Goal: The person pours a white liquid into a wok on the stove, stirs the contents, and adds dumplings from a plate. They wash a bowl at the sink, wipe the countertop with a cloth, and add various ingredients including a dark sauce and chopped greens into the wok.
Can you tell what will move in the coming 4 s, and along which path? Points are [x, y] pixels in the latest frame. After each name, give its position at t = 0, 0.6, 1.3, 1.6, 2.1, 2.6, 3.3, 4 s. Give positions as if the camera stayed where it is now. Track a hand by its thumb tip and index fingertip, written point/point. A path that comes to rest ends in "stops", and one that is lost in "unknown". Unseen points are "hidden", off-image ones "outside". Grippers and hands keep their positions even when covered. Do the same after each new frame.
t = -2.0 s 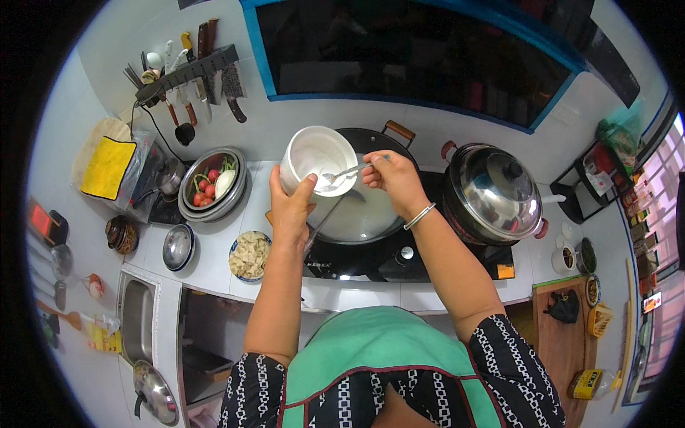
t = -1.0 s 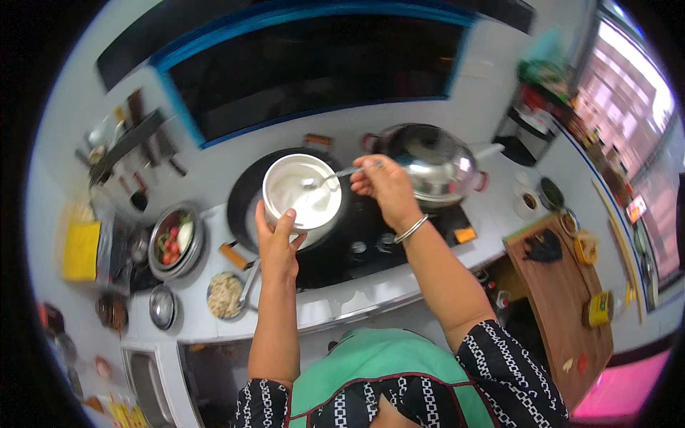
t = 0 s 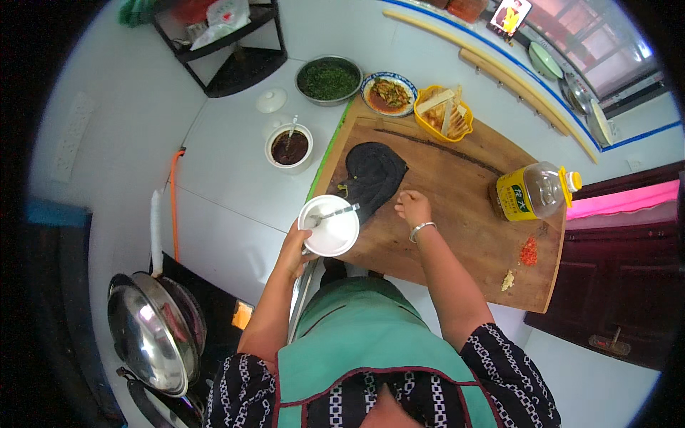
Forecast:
white ceramic seasoning jar: [329, 226] [374, 199] [372, 198] [370, 196] [370, 198] [378, 197] [378, 205] [384, 204]
small metal spoon: [333, 214] [379, 210] [382, 208] [380, 207] [381, 210] [392, 213] [398, 216] [403, 221]
dark gray and yellow cloth: [371, 177] [414, 150] [383, 161] [393, 167] [381, 169] [388, 165] [390, 172] [404, 182]
left hand: [308, 232]/[308, 216] [359, 191]/[359, 190] [357, 180]/[361, 188] [356, 178]/[358, 184] [364, 186]/[364, 181] [365, 189]/[363, 184] [380, 188]/[379, 184] [379, 190]/[380, 191]
right hand: [401, 193]/[399, 193] [411, 164]/[421, 169] [369, 183]/[367, 172] [392, 194]/[403, 191] [376, 184]/[379, 175] [393, 189]/[401, 183] [397, 194]/[403, 190] [411, 207]/[421, 205]

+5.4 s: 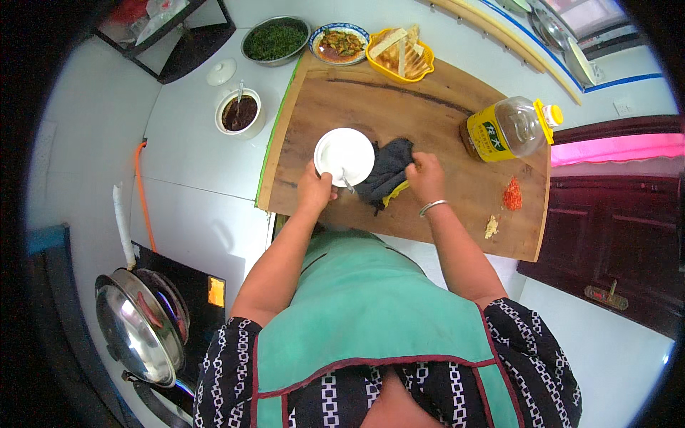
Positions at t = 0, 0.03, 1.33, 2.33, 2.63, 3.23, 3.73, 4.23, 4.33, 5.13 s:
white ceramic seasoning jar: [344, 157] [343, 157] [212, 42] [211, 36] stops
small metal spoon: [346, 181] [346, 180] [223, 43] hidden hidden hidden hidden hidden hidden hidden
dark gray and yellow cloth: [386, 172] [389, 175] [412, 167] stops
small steel sauce bowl: [549, 27] [549, 27] [549, 27] [549, 27] [549, 27] [547, 25] [566, 40] [323, 305] [275, 365] [147, 366]
left hand: [324, 175]/[322, 161] [325, 175]/[323, 161] [203, 51]/[204, 53] [424, 31]/[430, 26] [550, 24]/[547, 25] [550, 31]/[541, 21] [571, 54]/[553, 30] [336, 361]/[282, 340] [297, 405]/[256, 391] [199, 399]/[190, 390]
right hand: [407, 168]/[410, 158] [415, 165]/[419, 155] [229, 39]/[228, 34] [442, 41]/[434, 26] [585, 58]/[575, 47] [565, 44]/[559, 41] [598, 76]/[587, 61] [399, 325]/[356, 314] [333, 373]/[302, 362] [154, 375]/[151, 366]

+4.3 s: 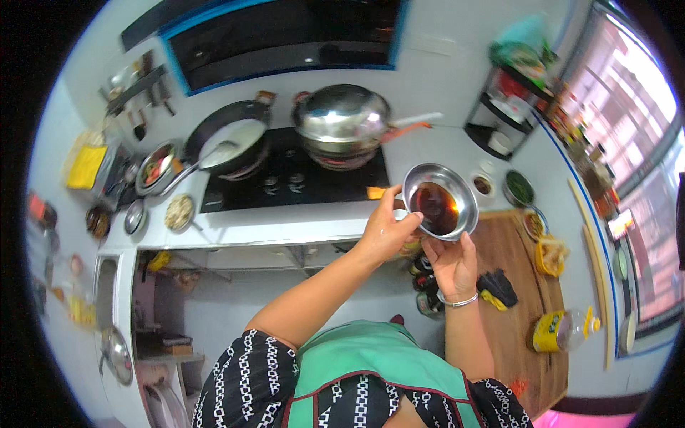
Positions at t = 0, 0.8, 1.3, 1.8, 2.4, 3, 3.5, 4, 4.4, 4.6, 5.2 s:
small steel sauce bowl: [440, 201] [296, 104] [302, 95] [304, 93] [300, 93] [314, 98] [395, 100] [513, 132] [587, 207] [594, 213] [590, 200]
left hand: [420, 215]/[407, 187] [264, 149]/[268, 144] [278, 136]/[285, 132] [280, 131]/[288, 127] [271, 126]/[280, 122] [287, 121]/[297, 121] [367, 106]/[382, 114] [495, 128]/[501, 145] [573, 195]/[572, 213] [580, 202]/[577, 221] [468, 128]/[471, 135]
right hand: [467, 233]/[450, 219] [311, 107]/[312, 108] [304, 97]/[316, 94] [314, 93]/[315, 97] [304, 93]/[312, 94] [330, 105]/[327, 107] [394, 110]/[409, 116] [500, 151]/[508, 158] [577, 235]/[575, 239] [584, 245]/[582, 248] [467, 110]/[472, 119]

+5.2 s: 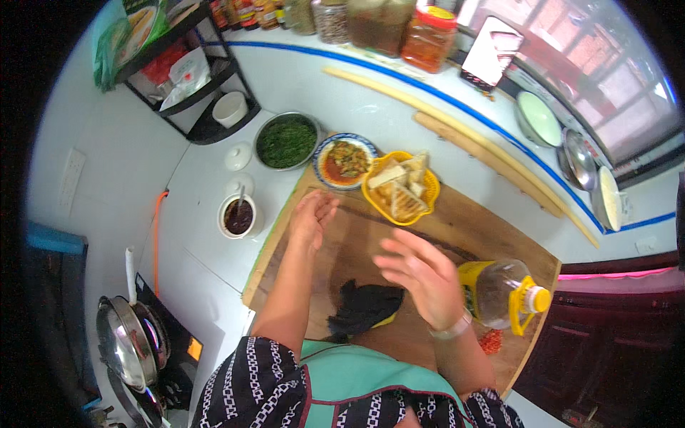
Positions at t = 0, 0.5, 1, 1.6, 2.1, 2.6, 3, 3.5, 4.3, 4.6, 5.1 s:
steel basin of chopped greens: [287, 140] [298, 149] [268, 151] [141, 417] hidden hidden outside outside outside stops
pile of pale dumplings: outside outside outside outside outside outside outside outside outside hidden [99, 399]
pair of dark chopsticks: outside outside outside outside outside outside outside outside outside hidden [109, 409]
left hand: [315, 194]/[321, 190] [295, 171]/[300, 171] [244, 206]/[250, 195] outside unknown
right hand: [413, 256]/[399, 234] [316, 213]/[315, 209] [317, 184]/[338, 158] outside/[137, 413] outside outside outside/[201, 427] outside outside unknown

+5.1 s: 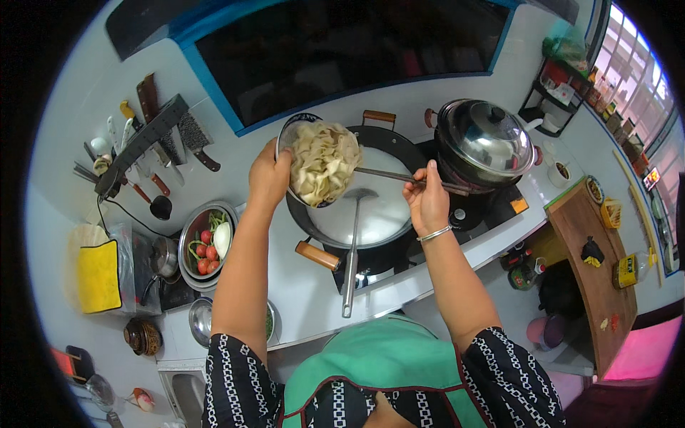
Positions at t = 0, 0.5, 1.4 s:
blue and white patterned bowl: [312, 158] [310, 148] [301, 196]
pile of pale dumplings: [323, 163] [368, 179] [368, 179]
pair of dark chopsticks: [410, 179] [410, 173] [363, 231]
left hand: [285, 147]/[284, 138] [284, 144]/[282, 127] [261, 197]/[270, 186]
right hand: [434, 162]/[421, 177] [398, 162]/[404, 172] [356, 237]/[359, 232]

